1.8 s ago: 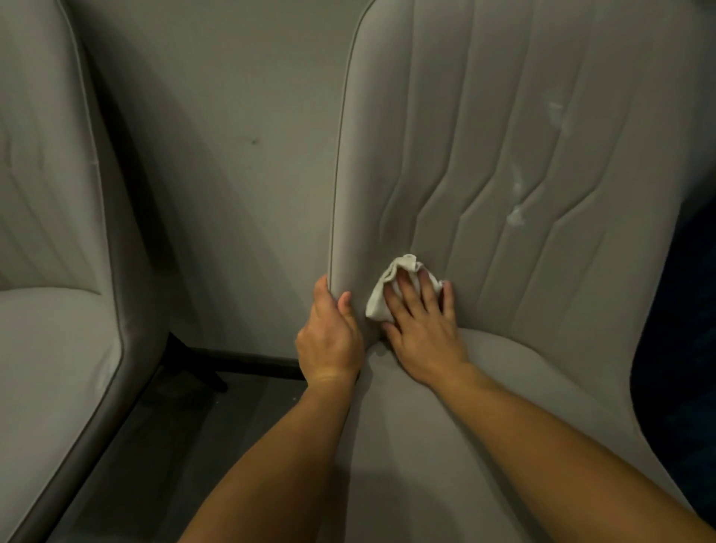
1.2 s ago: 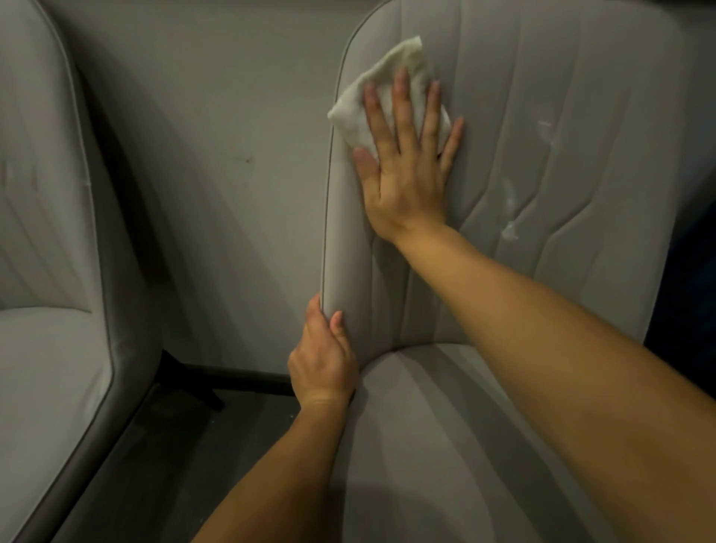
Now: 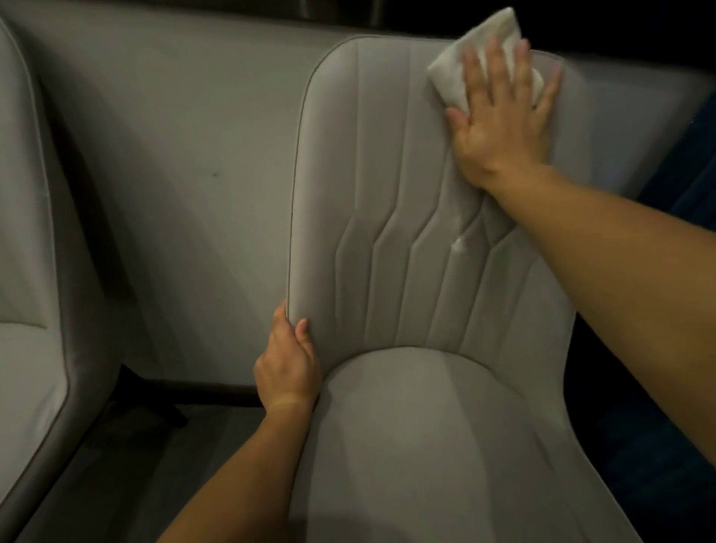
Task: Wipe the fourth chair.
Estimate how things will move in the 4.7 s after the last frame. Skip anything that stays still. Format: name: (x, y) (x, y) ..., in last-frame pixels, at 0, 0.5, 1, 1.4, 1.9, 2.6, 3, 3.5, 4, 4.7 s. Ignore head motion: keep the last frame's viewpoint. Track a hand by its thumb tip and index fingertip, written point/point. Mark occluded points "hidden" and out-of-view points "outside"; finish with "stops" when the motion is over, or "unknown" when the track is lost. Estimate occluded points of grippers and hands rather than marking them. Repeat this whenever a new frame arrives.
white wet wipe: (483, 65) (475, 61) (434, 231) (421, 79) (376, 309) (501, 112) (469, 324) (552, 165) (526, 351) (492, 408)
right hand: (453, 109)/(474, 55) (434, 86)/(460, 43) (394, 259)/(420, 213) (374, 110)/(396, 64) (337, 310)/(375, 288) (447, 141)/(465, 90) (463, 361)/(443, 335) (509, 210)/(506, 160) (532, 397)/(506, 366) (460, 437)/(458, 397)

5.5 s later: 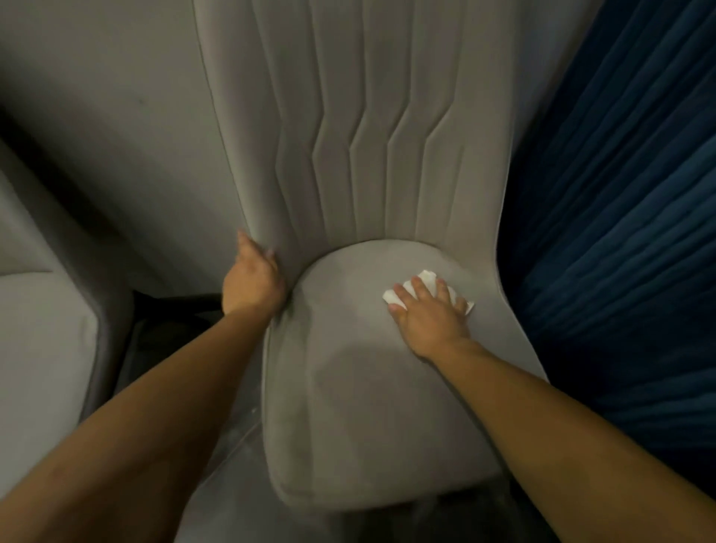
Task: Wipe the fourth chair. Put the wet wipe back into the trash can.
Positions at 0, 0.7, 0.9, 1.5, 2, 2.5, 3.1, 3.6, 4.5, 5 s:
white wet wipe: (426, 294) (400, 365) (171, 308) hidden hidden hidden hidden hidden hidden hidden
left hand: (271, 251)/(243, 242) (42, 511)/(75, 434) unknown
right hand: (393, 304)/(394, 289) (364, 331)/(421, 333) unknown

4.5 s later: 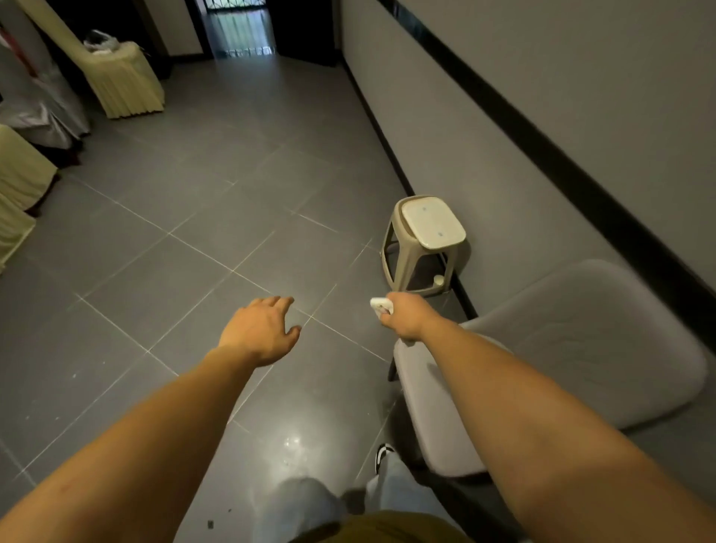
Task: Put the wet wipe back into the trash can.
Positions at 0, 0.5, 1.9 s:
white wet wipe: (383, 306) (371, 224) (449, 162)
left hand: (301, 323)/(291, 294) (296, 232)/(291, 215) (419, 138)/(429, 136)
right hand: (380, 316)/(386, 310) (369, 230)/(374, 228) (445, 161)/(447, 168)

